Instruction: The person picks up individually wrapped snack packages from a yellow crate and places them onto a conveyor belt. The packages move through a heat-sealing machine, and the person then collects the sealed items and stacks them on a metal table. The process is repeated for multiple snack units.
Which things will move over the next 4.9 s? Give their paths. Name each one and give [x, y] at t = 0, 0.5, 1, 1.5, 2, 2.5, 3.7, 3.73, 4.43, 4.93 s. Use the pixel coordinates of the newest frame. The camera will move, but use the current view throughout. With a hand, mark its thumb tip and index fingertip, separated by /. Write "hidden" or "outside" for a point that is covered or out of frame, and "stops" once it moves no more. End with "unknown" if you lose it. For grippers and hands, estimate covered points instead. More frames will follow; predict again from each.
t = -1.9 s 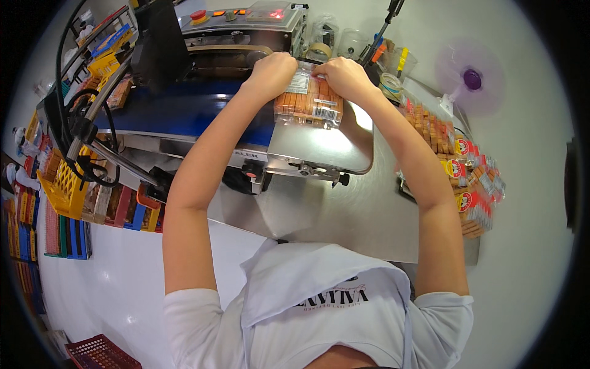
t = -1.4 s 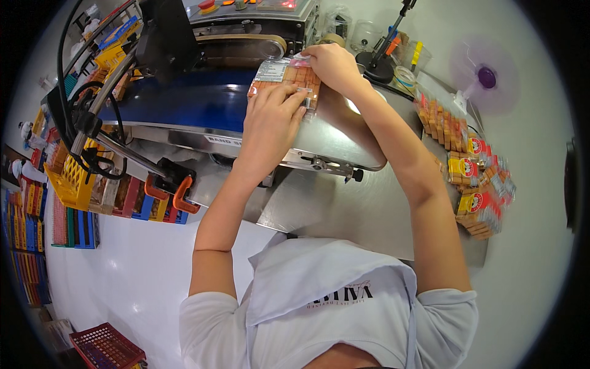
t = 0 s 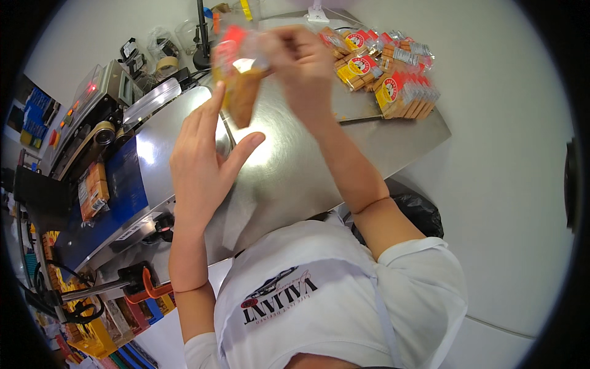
clear biscuit packet with red and yellow label: [239, 76] [182, 99] [189, 114] [182, 111] [183, 109] [154, 134] [89, 198] stops
clear biscuit packet with red and yellow label: [389, 94] [389, 94] [389, 94] [389, 94] [389, 94] [389, 94] [378, 89] [377, 89] [161, 110] [157, 121]
left hand: [237, 127]/[217, 91] [143, 122]/[144, 115] [127, 114]/[119, 99] [138, 113]/[140, 105] [131, 125]/[138, 116] [142, 168]/[135, 153] [115, 183]/[109, 165] [124, 178]/[118, 158] [149, 129]/[145, 129] [109, 128]/[107, 115]
right hand: [266, 38]/[265, 41] [192, 63]/[194, 54] [189, 69]/[188, 63] [182, 83]/[179, 86] [166, 94]/[160, 98] [141, 108]/[138, 109] [391, 82]/[401, 81] [389, 82]/[398, 81] [173, 68]/[186, 58] [167, 74]/[170, 74]

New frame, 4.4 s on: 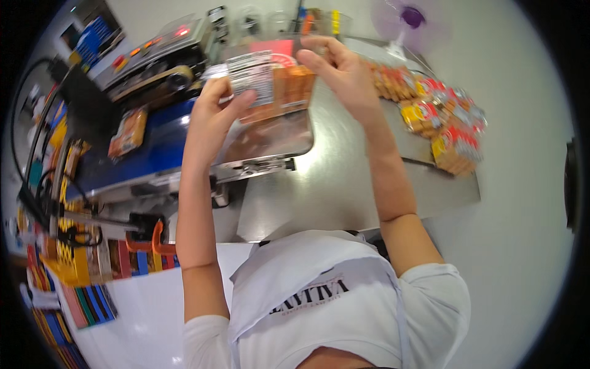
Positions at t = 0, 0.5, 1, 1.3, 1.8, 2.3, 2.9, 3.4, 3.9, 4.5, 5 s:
clear biscuit packet with red and yellow label: [269, 83] [263, 89] [248, 93] [250, 94] [231, 100] [198, 109] [154, 127] [131, 130] stops
clear biscuit packet with red and yellow label: [445, 146] [445, 146] [445, 146] [445, 146] [445, 146] [445, 146] [445, 146] [427, 141] [313, 74] [249, 114] [253, 98]
left hand: [254, 93]/[245, 92] [215, 72]/[216, 60] [218, 75]/[221, 70] [212, 79]/[220, 74] [203, 105]/[207, 91] [202, 131]/[197, 118] [168, 142]/[164, 128] [221, 123]/[222, 102] [306, 113]/[288, 84] [243, 83]/[243, 72] [226, 73]/[230, 61]
right hand: [306, 54]/[312, 50] [295, 56]/[293, 56] [265, 68]/[260, 69] [258, 67]/[249, 71] [225, 77]/[221, 77] [217, 73]/[213, 70] [338, 107]/[333, 96] [412, 140]/[414, 138] [322, 66]/[323, 53] [336, 60]/[328, 57] [277, 68]/[271, 63]

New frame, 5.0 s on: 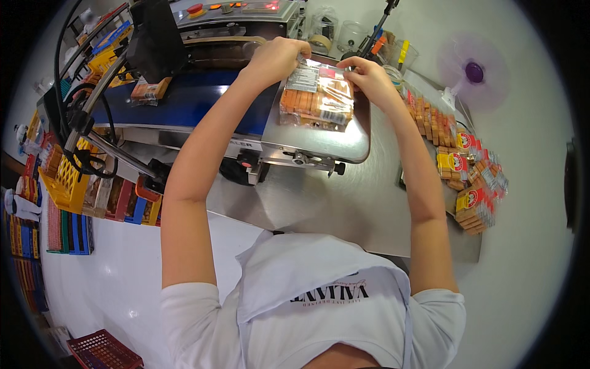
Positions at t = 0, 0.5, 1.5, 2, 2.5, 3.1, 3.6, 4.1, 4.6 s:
clear biscuit packet with red and yellow label: [316, 94] [310, 90] [263, 85] [240, 82] [210, 82] [173, 86] stops
clear biscuit packet with red and yellow label: [468, 202] [468, 202] [468, 202] [468, 202] [470, 201] [364, 107] [335, 90] [323, 104] [310, 89]
left hand: [297, 61]/[305, 52] [285, 60]/[293, 59] [268, 105]/[270, 89] [242, 107]/[243, 91] [229, 96]/[229, 76] [378, 126]/[373, 87] [312, 63]/[313, 59] [301, 64]/[307, 49] [290, 63]/[296, 61]
right hand: [346, 75]/[341, 69] [336, 67]/[326, 68] [294, 57]/[287, 54] [301, 59]/[293, 50] [479, 197]/[486, 199] [412, 93]/[422, 98] [376, 70]/[371, 70] [358, 79]/[355, 75] [340, 69]/[329, 70]

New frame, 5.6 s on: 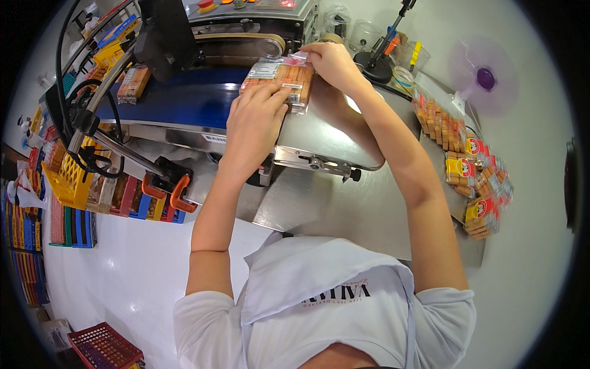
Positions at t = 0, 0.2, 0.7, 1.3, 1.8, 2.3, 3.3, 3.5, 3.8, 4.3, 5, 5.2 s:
clear biscuit packet with red and yellow label: [277, 83] [267, 80] [247, 76] [138, 93] [138, 93] [138, 93] [138, 93] [138, 93] [138, 93] [138, 93] hidden hidden
clear biscuit packet with red and yellow label: [477, 210] [477, 210] [477, 210] [470, 159] [350, 83] [352, 96] [321, 89] [322, 91] [317, 90] [276, 84] [218, 84] [216, 83]
left hand: [284, 106]/[286, 89] [274, 107]/[274, 89] [219, 102]/[219, 83] [371, 146]/[379, 117] [336, 88]/[331, 79] [338, 65]/[336, 60] [303, 60]/[307, 57] [300, 61]/[306, 62] [289, 65]/[299, 63] [286, 106]/[294, 89] [226, 108]/[233, 89] [220, 104]/[225, 87]
right hand: [313, 55]/[305, 50] [310, 55]/[303, 50] [433, 127]/[435, 121] [487, 147]/[489, 150] [387, 62]/[385, 60] [409, 79]/[403, 60] [355, 72]/[348, 71] [350, 69]/[341, 69] [331, 68]/[324, 66] [304, 59]/[298, 54] [358, 71]/[353, 62] [468, 150]/[472, 150]

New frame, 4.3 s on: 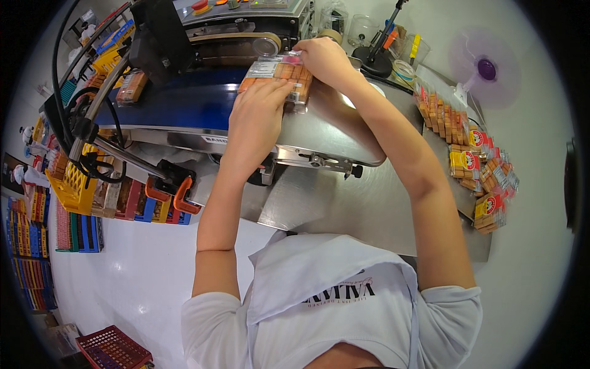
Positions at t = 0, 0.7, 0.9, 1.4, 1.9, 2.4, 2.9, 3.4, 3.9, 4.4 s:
clear biscuit packet with red and yellow label: [277, 79] [219, 80] [218, 79] [184, 83] stops
clear biscuit packet with red and yellow label: [487, 209] [487, 209] [487, 209] [480, 143] [362, 82] [348, 83] [319, 89] [314, 83] [283, 84] [257, 83]
left hand: [282, 99]/[291, 82] [226, 102]/[232, 84] [220, 99]/[225, 82] [379, 135]/[388, 107] [331, 76]/[325, 72] [304, 53]/[303, 45] [297, 55]/[301, 50] [285, 56]/[295, 55] [271, 88]/[277, 75] [251, 104]/[253, 91]
right hand: [303, 54]/[298, 49] [357, 65]/[352, 55] [473, 146]/[477, 146] [487, 135]/[488, 138] [386, 62]/[386, 55] [385, 63]/[385, 60] [348, 65]/[340, 64] [331, 61]/[322, 61] [297, 58]/[292, 57] [292, 55]/[284, 51]

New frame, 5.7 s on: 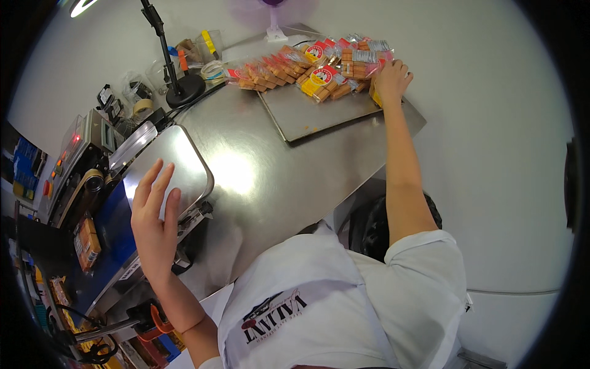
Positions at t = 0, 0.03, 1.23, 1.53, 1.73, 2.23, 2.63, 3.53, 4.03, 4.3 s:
clear biscuit packet with red and yellow label: [380, 88] [379, 87] [111, 197] [81, 257] [80, 253] [123, 201] [123, 196] [94, 234] stops
left hand: [174, 191]/[168, 165] [175, 191]/[169, 165] [138, 173]/[132, 163] [110, 169]/[112, 161] [105, 175]/[104, 166] [116, 161]/[117, 153] [116, 164]/[120, 158] [132, 216]/[123, 203] [119, 232]/[112, 221] [113, 242]/[106, 232]
right hand: [383, 70]/[389, 65] [384, 71]/[390, 67] [151, 122]/[156, 113] [148, 115]/[150, 115] [151, 115]/[155, 113] [152, 131]/[150, 132] [144, 131]/[141, 139] [117, 159]/[116, 157] [114, 169]/[110, 166] [158, 123]/[148, 117]

